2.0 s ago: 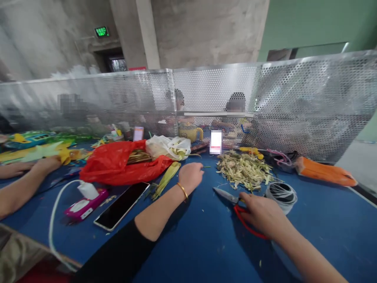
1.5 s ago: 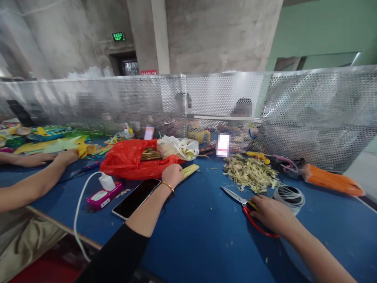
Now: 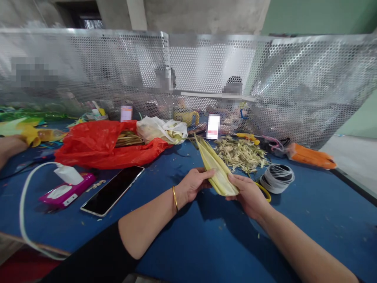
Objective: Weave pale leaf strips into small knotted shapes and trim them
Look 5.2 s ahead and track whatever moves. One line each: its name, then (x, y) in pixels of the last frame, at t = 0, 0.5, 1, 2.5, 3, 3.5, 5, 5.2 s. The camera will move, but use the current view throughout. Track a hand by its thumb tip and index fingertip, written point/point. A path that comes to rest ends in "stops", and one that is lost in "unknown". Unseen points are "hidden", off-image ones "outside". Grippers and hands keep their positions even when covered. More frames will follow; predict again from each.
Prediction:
large layered pale corn husk: (216, 169) (215, 169) (215, 170) (184, 148) (183, 147) (189, 151) (196, 160) (201, 162)
short pointed husk piece: hidden hidden hidden (222, 173) (205, 166) hidden hidden hidden
narrow pale husk strip: hidden hidden hidden (203, 161) (193, 156) (195, 165) (209, 182) (209, 182)
left hand: (219, 171)/(218, 172) (214, 165)/(217, 169) (214, 167)/(212, 173) (181, 145)/(182, 151) (183, 143)/(182, 149) (188, 143)/(189, 151) (201, 155)/(199, 160) (199, 152)/(201, 160)
right hand: (225, 175)/(221, 179) (225, 176)/(221, 181) (227, 181)/(223, 165) (223, 189)/(220, 178) (205, 179)/(209, 157) (210, 162)/(207, 167) (203, 175)/(200, 179) (212, 176)/(214, 182)

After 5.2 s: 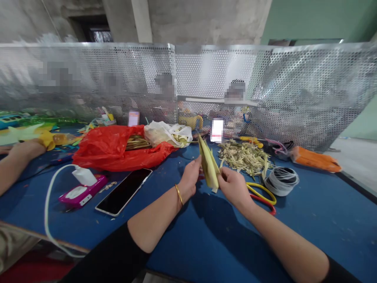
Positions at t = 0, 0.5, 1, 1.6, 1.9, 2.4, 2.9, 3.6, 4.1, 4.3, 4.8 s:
scissors with red and yellow handles: (256, 194) (256, 194) (256, 194) (256, 194) (256, 194) (256, 194) (246, 191) (247, 182) stops
large layered pale corn husk: (209, 164) (206, 162) (190, 147) (184, 169) stops
tapered pale green husk leaf: hidden (220, 161) (234, 150) (225, 166) (230, 161) (205, 169) (206, 174) (205, 175) (205, 174) (210, 180) (210, 180)
left hand: (205, 155)/(207, 163) (216, 168)/(214, 163) (185, 159)/(188, 156) (214, 171)/(210, 179) (210, 165)/(209, 171) (212, 165)/(214, 167) (211, 167)/(213, 172) (213, 169)/(213, 172) (210, 166)/(213, 169) (217, 173)/(218, 176) (216, 173)/(219, 175)
right hand: (218, 177)/(221, 183) (225, 163)/(225, 171) (240, 159)/(240, 165) (235, 161)/(234, 159) (244, 154)/(246, 157) (210, 196)/(202, 190) (256, 196)/(245, 184) (238, 187)/(240, 174) (238, 187)/(239, 176) (238, 184)/(239, 176) (238, 185)/(241, 174)

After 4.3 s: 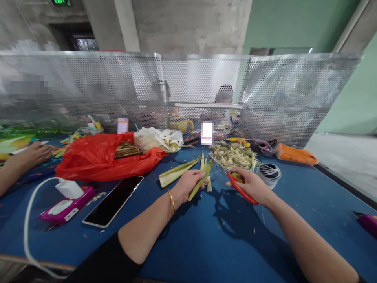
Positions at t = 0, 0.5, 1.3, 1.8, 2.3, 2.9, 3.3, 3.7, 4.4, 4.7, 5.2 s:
scissors with red and yellow handles: (235, 178) (235, 178) (235, 178) (236, 176) (236, 182) (253, 190) stops
tapered pale green husk leaf: (200, 181) (200, 181) (200, 180) (200, 179) (212, 178) (230, 175) (216, 201) (213, 192) (204, 196) (209, 206) (212, 207)
right hand: (226, 183)/(227, 175) (226, 183)/(229, 173) (228, 179)/(228, 176) (230, 174)/(233, 171) (239, 183)/(240, 182) (227, 176)/(226, 178) (214, 188)/(220, 188) (211, 198)/(214, 191) (213, 188)/(218, 191) (216, 182)/(222, 186) (219, 184)/(223, 187)

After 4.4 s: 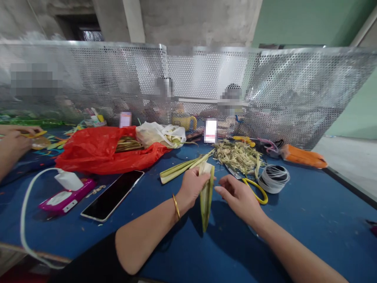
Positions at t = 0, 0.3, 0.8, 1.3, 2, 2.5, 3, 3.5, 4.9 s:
tapered pale green husk leaf: (206, 195) (211, 206) (214, 207) (217, 216) (220, 218) (217, 219) (215, 213) (213, 210) (209, 206)
left hand: (212, 177)/(213, 177) (221, 185)/(217, 193) (222, 181)/(222, 184) (223, 181)/(220, 187) (225, 182)/(222, 189) (222, 183)/(220, 190) (221, 178)/(218, 185) (218, 178)/(214, 189) (220, 177)/(219, 187)
right hand: (216, 187)/(221, 190) (219, 181)/(225, 186) (222, 184)/(226, 187) (222, 184)/(224, 185) (222, 185)/(225, 187) (222, 186)/(224, 189) (220, 184)/(224, 186) (224, 183)/(224, 188) (239, 173)/(242, 166)

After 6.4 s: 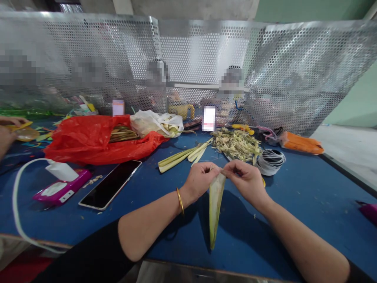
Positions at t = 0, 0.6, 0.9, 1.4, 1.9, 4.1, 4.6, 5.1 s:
tapered pale green husk leaf: (216, 204) (217, 207) (216, 185) (215, 181) (214, 174) hidden (217, 174) (219, 173)
right hand: (223, 170)/(226, 175) (224, 171)/(226, 176) (228, 164)/(231, 167) (218, 171)/(224, 176) (219, 171)/(222, 175) (241, 160)/(242, 164) (220, 167)/(226, 175) (220, 169)/(225, 174)

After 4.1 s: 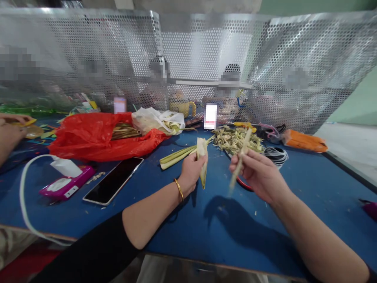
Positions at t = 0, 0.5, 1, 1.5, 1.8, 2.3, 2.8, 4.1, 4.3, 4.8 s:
tapered pale green husk leaf: hidden (218, 171) (220, 170) (220, 170) (219, 169) (220, 169) (219, 171) (222, 174) stops
right hand: (243, 157)/(243, 161) (221, 165)/(227, 172) (221, 166)/(226, 172) (221, 166)/(226, 173) (221, 167)/(225, 173) (223, 165)/(228, 173) (221, 168)/(225, 174) (222, 167)/(229, 172) (224, 169)/(231, 175) (221, 168)/(228, 174)

